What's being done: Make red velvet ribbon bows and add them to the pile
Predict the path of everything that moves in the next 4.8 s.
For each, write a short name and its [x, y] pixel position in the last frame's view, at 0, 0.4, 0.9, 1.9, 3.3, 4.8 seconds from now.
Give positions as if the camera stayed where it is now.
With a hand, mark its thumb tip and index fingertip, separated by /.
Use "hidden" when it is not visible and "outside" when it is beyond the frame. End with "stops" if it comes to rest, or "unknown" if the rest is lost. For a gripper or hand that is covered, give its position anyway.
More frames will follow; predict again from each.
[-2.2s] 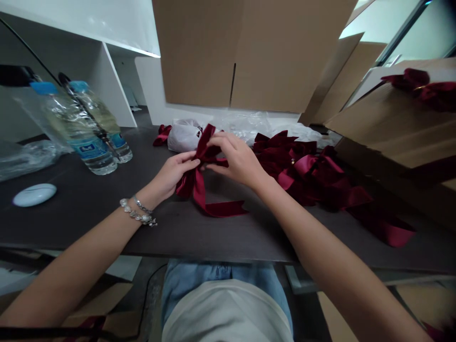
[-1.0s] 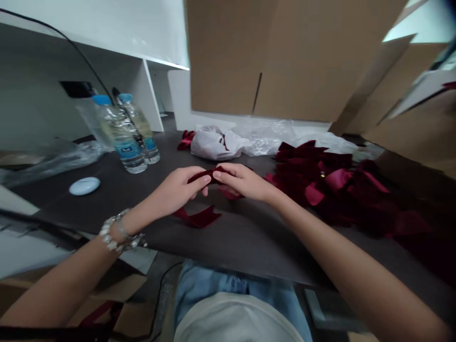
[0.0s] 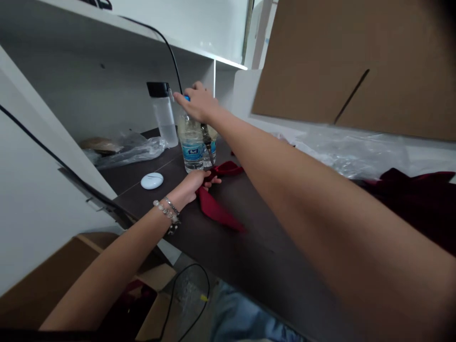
red velvet ribbon bow: [212, 181] [212, 179] [211, 179] [247, 236] [213, 180] [224, 195]
left hand: [210, 175]/[216, 176] [211, 172]/[216, 171] [210, 169]/[214, 168] [219, 256]/[235, 240] [210, 175]/[217, 171] [223, 190]/[229, 192]
right hand: [172, 91]/[183, 101] [175, 94]/[183, 101] [176, 94]/[183, 100] [173, 99]/[184, 99] [171, 98]/[183, 98] [197, 113]/[200, 130]

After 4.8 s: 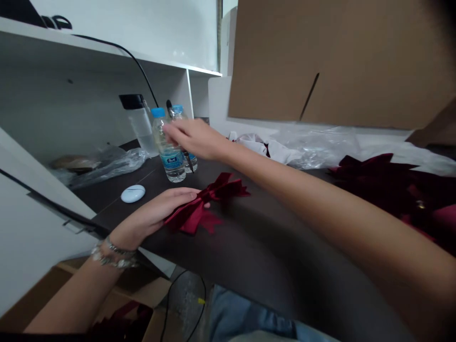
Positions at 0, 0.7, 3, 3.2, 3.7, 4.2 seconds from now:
red velvet ribbon bow: [203, 199] [315, 272] hidden hidden hidden hidden
red velvet bow with gold tie: hidden hidden hidden [442, 223] [396, 217] [409, 199]
left hand: [201, 194]/[207, 195] [287, 252]/[308, 262] [333, 235]/[323, 237] [318, 228]/[314, 230] [321, 228]/[316, 231] [330, 222]/[313, 204]
right hand: [165, 126]/[172, 141] outside/[338, 300] unknown

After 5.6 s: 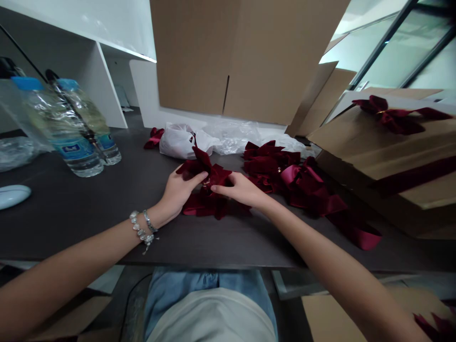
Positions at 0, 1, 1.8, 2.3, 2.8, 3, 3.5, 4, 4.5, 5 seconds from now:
red velvet bow with gold tie: [208, 184] [210, 190] [211, 183] [212, 189] [215, 196] [218, 195] stops
left hand: [208, 171]/[202, 167] [216, 190]/[215, 183] [211, 184]/[215, 178] [213, 190]/[219, 188] [216, 201]/[222, 193] [216, 200]/[222, 189] [215, 198]/[218, 193] [210, 196]/[215, 192] [218, 193]/[213, 186] [219, 198]/[214, 192]
right hand: [210, 186]/[212, 184] [214, 181]/[214, 183] [218, 180]/[219, 180] [213, 189]/[212, 188] [215, 192]/[214, 193] [219, 182]/[219, 185] [218, 184]/[217, 186] [222, 187]/[225, 182] [220, 189]/[214, 189] [220, 185]/[218, 187]

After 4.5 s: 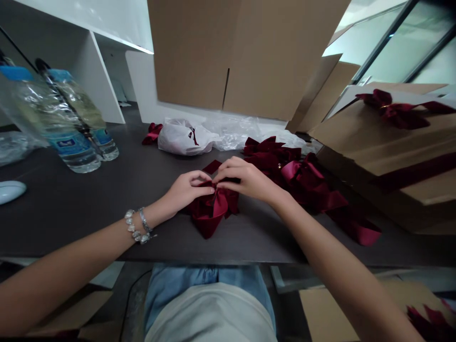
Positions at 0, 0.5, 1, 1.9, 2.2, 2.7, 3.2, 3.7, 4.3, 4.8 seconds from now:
red velvet bow with gold tie: [215, 195] [219, 195] [222, 195] [212, 179] [212, 181] [212, 187] [215, 191] [217, 193] [215, 185] [213, 190]
left hand: [218, 190]/[212, 182] [219, 194]/[213, 188] [215, 192]/[218, 190] [212, 177]/[205, 173] [212, 182]/[205, 178] [212, 186]/[207, 183] [214, 189]/[209, 187] [215, 191]/[213, 189] [212, 184]/[212, 178] [214, 190]/[213, 185]
right hand: [220, 185]/[214, 185] [219, 181]/[217, 183] [221, 181]/[220, 181] [221, 171]/[221, 172] [220, 175]/[220, 178] [217, 179]/[217, 182] [218, 182]/[217, 183] [218, 180]/[217, 178] [221, 183]/[219, 179] [218, 188]/[215, 188]

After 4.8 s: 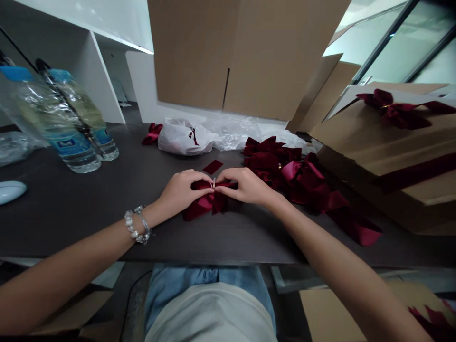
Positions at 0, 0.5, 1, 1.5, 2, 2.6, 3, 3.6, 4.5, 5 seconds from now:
red velvet bow with gold tie: [213, 190] [209, 173] [221, 168] [203, 165] [220, 191] [220, 187] [220, 187] [228, 168] [230, 159] [216, 152]
left hand: [214, 190]/[213, 185] [204, 172]/[205, 164] [203, 171]/[202, 180] [208, 165]/[208, 172] [220, 192]/[213, 199] [219, 190]/[216, 193] [219, 190]/[217, 192] [212, 180]/[207, 169] [201, 164]/[198, 150] [186, 153]/[183, 137]
right hand: [218, 188]/[215, 187] [230, 171]/[226, 166] [241, 162]/[236, 156] [212, 186]/[208, 180] unknown

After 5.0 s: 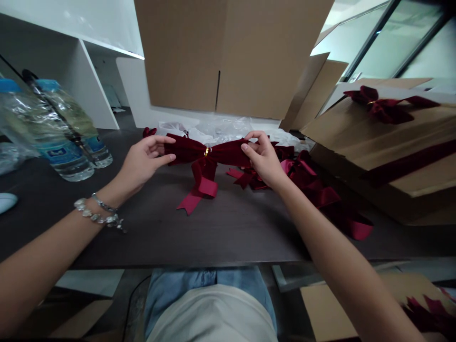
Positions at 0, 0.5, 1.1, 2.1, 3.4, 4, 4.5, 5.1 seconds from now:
red velvet bow with gold tie: [207, 155] [202, 158] [205, 159] [204, 160] [201, 159] [203, 158] [196, 158] [196, 159]
left hand: [178, 157]/[174, 141] [174, 162]/[171, 147] [175, 163]/[173, 147] [173, 165]/[171, 147] [169, 163]/[169, 147] [170, 164]/[169, 148] [165, 162]/[163, 146] [165, 160]/[163, 147]
right hand: [240, 144]/[246, 141] [235, 161]/[229, 148] [236, 161]/[231, 149] [238, 155]/[232, 151] [234, 158]/[232, 149] [237, 152]/[235, 149] [233, 164]/[232, 149] [234, 159]/[233, 149]

